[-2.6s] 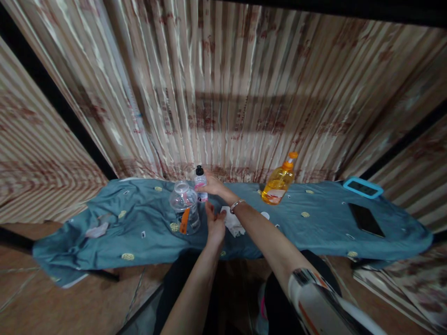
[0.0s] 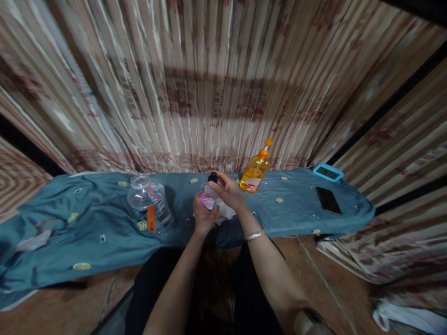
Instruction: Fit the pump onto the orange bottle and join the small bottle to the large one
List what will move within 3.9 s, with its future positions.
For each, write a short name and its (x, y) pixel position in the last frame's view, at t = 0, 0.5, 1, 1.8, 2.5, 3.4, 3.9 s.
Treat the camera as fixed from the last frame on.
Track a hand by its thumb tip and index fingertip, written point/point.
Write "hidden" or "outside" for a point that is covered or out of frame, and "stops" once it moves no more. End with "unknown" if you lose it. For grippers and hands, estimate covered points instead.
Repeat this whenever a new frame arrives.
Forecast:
black bottle cap: (213, 178) (214, 179) (214, 179) (214, 178) (214, 177) (217, 179) (236, 170)
right hand: (206, 182)/(209, 174) (207, 184)/(212, 174) (206, 184)/(212, 175) (209, 183)/(214, 177) (210, 181)/(214, 176) (210, 185)/(216, 177) (230, 173)/(231, 170)

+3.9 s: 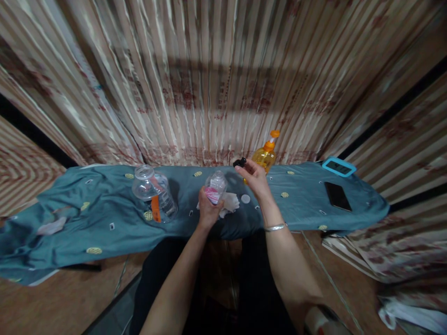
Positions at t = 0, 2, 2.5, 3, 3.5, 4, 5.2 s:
black bottle cap: (240, 163) (254, 202) (254, 202) hidden hidden hidden hidden
large clear bottle with orange and black label: (154, 195) (156, 195) (155, 196) (237, 196) (254, 198) (254, 201) (243, 202)
right hand: (233, 165)/(234, 163) (154, 208)/(165, 193) (147, 215)/(157, 205) (221, 226)/(226, 209) (244, 215)/(250, 211) (242, 217)/(249, 212) (273, 211)/(247, 210)

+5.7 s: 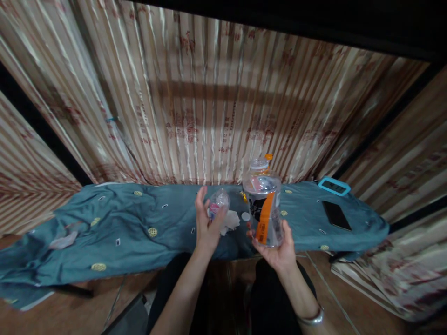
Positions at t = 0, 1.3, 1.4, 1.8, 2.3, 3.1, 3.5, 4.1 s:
large clear bottle with orange and black label: (263, 206) (262, 219) (262, 220) (266, 219) (267, 218) (271, 218) (272, 218) (276, 220)
left hand: (226, 207)/(207, 189) (225, 215)/(215, 199) stops

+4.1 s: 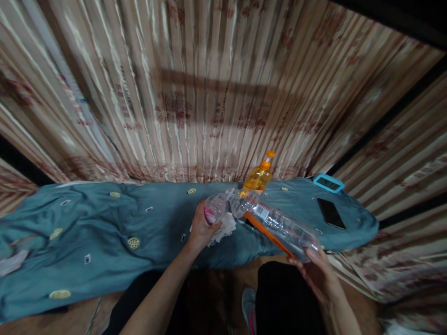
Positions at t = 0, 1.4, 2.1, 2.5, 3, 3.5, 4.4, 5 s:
large clear bottle with orange and black label: (279, 227) (284, 233) (286, 233) (286, 229) (288, 230) (290, 231) (292, 235) (288, 237)
right hand: (303, 246)/(302, 226) (313, 252)/(303, 239) (311, 259)/(306, 241) (312, 259)/(309, 243) (312, 258)/(313, 243) (316, 258)/(316, 241) (314, 258)/(316, 236) (311, 267)/(316, 238)

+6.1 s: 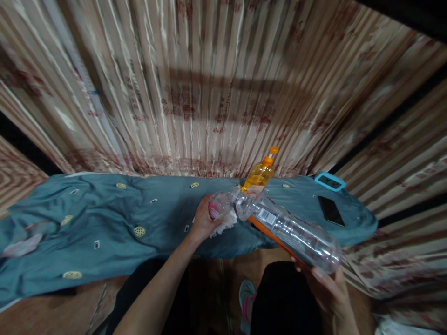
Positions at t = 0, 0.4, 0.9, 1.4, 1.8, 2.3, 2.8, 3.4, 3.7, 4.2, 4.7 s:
right hand: (313, 262)/(319, 232) (311, 262)/(318, 231) (308, 264)/(319, 231) (307, 266)/(324, 232) (305, 267)/(323, 232) (303, 269)/(322, 232) (300, 267)/(320, 233) (298, 271)/(321, 234) stops

